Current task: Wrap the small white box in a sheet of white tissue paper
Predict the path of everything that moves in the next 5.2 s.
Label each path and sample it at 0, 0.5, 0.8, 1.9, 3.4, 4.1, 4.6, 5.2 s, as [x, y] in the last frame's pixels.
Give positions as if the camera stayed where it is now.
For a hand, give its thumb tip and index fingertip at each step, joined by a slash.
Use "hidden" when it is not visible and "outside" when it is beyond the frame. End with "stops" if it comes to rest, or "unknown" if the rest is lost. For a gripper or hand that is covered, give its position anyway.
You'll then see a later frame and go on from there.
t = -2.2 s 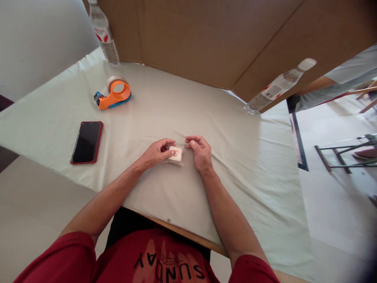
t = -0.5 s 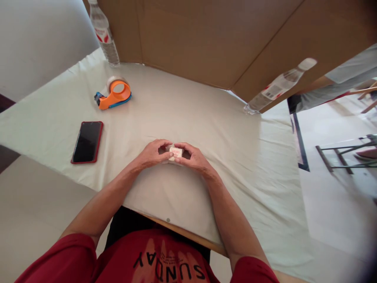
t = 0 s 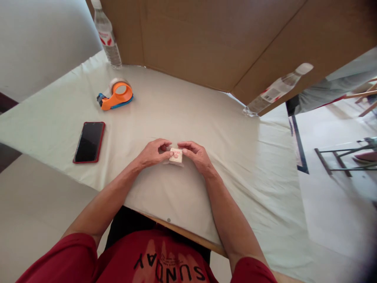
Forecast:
translucent white wrapping sheet: [176, 158] [177, 157] [177, 157] [177, 152] [182, 143] [180, 141] [178, 137] [177, 139]
left hand: [173, 153]/[172, 146] [175, 156]/[175, 149] [176, 158]/[175, 143] [178, 161]/[175, 135] [166, 140]/[168, 135] [159, 139]/[157, 141] [153, 136]/[151, 130] [162, 137]/[163, 130]
right hand: [182, 149]/[179, 145] [175, 144]/[178, 150] [178, 142]/[179, 148] [176, 141]/[176, 143] [194, 135]/[194, 140] [195, 133]/[195, 139] [200, 133]/[200, 132] [186, 142]/[183, 138]

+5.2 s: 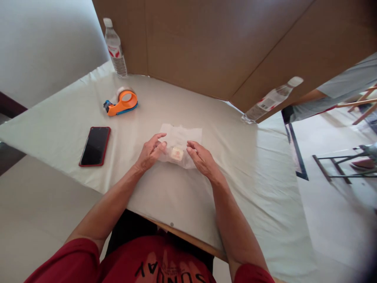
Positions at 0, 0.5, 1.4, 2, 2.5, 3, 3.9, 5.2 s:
small white box with red logo: [177, 155] [176, 156] [221, 162] [221, 162] [221, 162] [214, 162] [177, 155] [175, 155]
translucent white wrapping sheet: [180, 145] [177, 155] stops
left hand: [165, 142]/[166, 135] [165, 156]/[173, 144] [178, 170]/[176, 145] [174, 163]/[174, 149] [173, 166]/[172, 149] [173, 168]/[172, 148] [162, 163]/[172, 146] [162, 163]/[171, 147]
right hand: [188, 147]/[185, 143] [182, 163]/[179, 160] [196, 164]/[191, 154] [185, 156]/[185, 146] [195, 152]/[194, 145] [206, 167]/[212, 151] [179, 163]/[178, 146] [176, 162]/[176, 147]

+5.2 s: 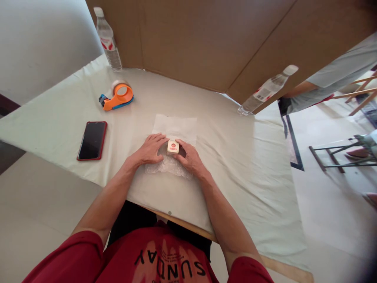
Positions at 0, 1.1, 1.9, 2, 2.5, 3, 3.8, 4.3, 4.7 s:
translucent white wrapping sheet: [173, 145] [175, 135] [177, 138] [177, 134] [178, 138] [166, 147] stops
left hand: [160, 156]/[169, 140] [169, 153]/[168, 149] [170, 147]/[168, 150] [170, 147]/[168, 150] [170, 146]/[168, 147] [159, 141]/[162, 140] [157, 144]/[154, 145] [159, 144]/[151, 135] [156, 144]/[152, 142]
right hand: [174, 155]/[173, 140] [177, 151]/[176, 153] [175, 146]/[174, 148] [175, 146]/[174, 148] [183, 143]/[180, 142] [171, 151]/[168, 150] stops

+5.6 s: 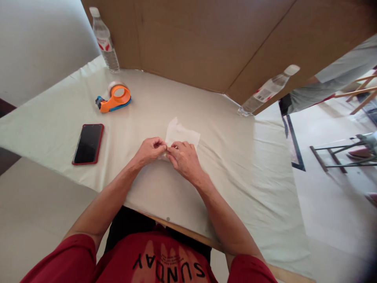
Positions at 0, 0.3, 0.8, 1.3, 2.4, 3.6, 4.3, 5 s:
small white box with red logo: [166, 153] [166, 153] [168, 155] [169, 155] [173, 156] stops
left hand: [167, 147]/[165, 148] [165, 150]/[165, 150] [166, 152]/[169, 151] [165, 155]/[168, 155] [169, 152]/[170, 149] [169, 151]/[172, 151] stops
right hand: [168, 154]/[165, 150] [168, 154]/[166, 152] [169, 155]/[168, 149] [171, 156]/[167, 146] [189, 148]/[188, 142] [184, 155]/[187, 156] [182, 149]/[188, 154] [179, 151]/[184, 155]

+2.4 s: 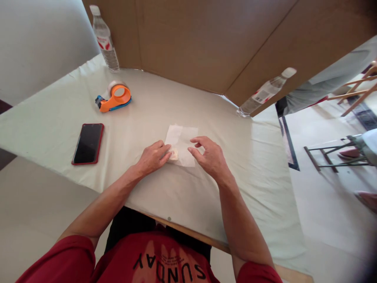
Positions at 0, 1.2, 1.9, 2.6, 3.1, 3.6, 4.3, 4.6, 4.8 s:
right hand: [190, 148]/[189, 142] [184, 154]/[187, 156] [183, 149]/[189, 154] [180, 151]/[184, 155] [181, 148]/[183, 149] [176, 148]/[176, 145] [179, 156]/[179, 146] [179, 159]/[179, 153] [182, 155]/[181, 153]

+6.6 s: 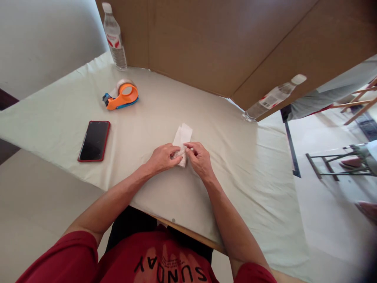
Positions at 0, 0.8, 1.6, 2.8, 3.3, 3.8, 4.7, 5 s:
translucent white wrapping sheet: [182, 144] [181, 145] [183, 150] [178, 159] stops
left hand: [178, 156]/[178, 157] [179, 156]/[183, 150] [177, 156]/[178, 151] [174, 158]/[175, 153] [180, 159]/[172, 159] [177, 151]/[172, 157] [175, 156]/[177, 150] [176, 158]/[180, 153]
right hand: [187, 149]/[182, 146] [184, 138]/[187, 134] [183, 144]/[182, 146] [179, 163]/[175, 153] [181, 152]/[181, 157] [177, 161]/[177, 146] [176, 155]/[181, 142] [179, 155]/[182, 143]

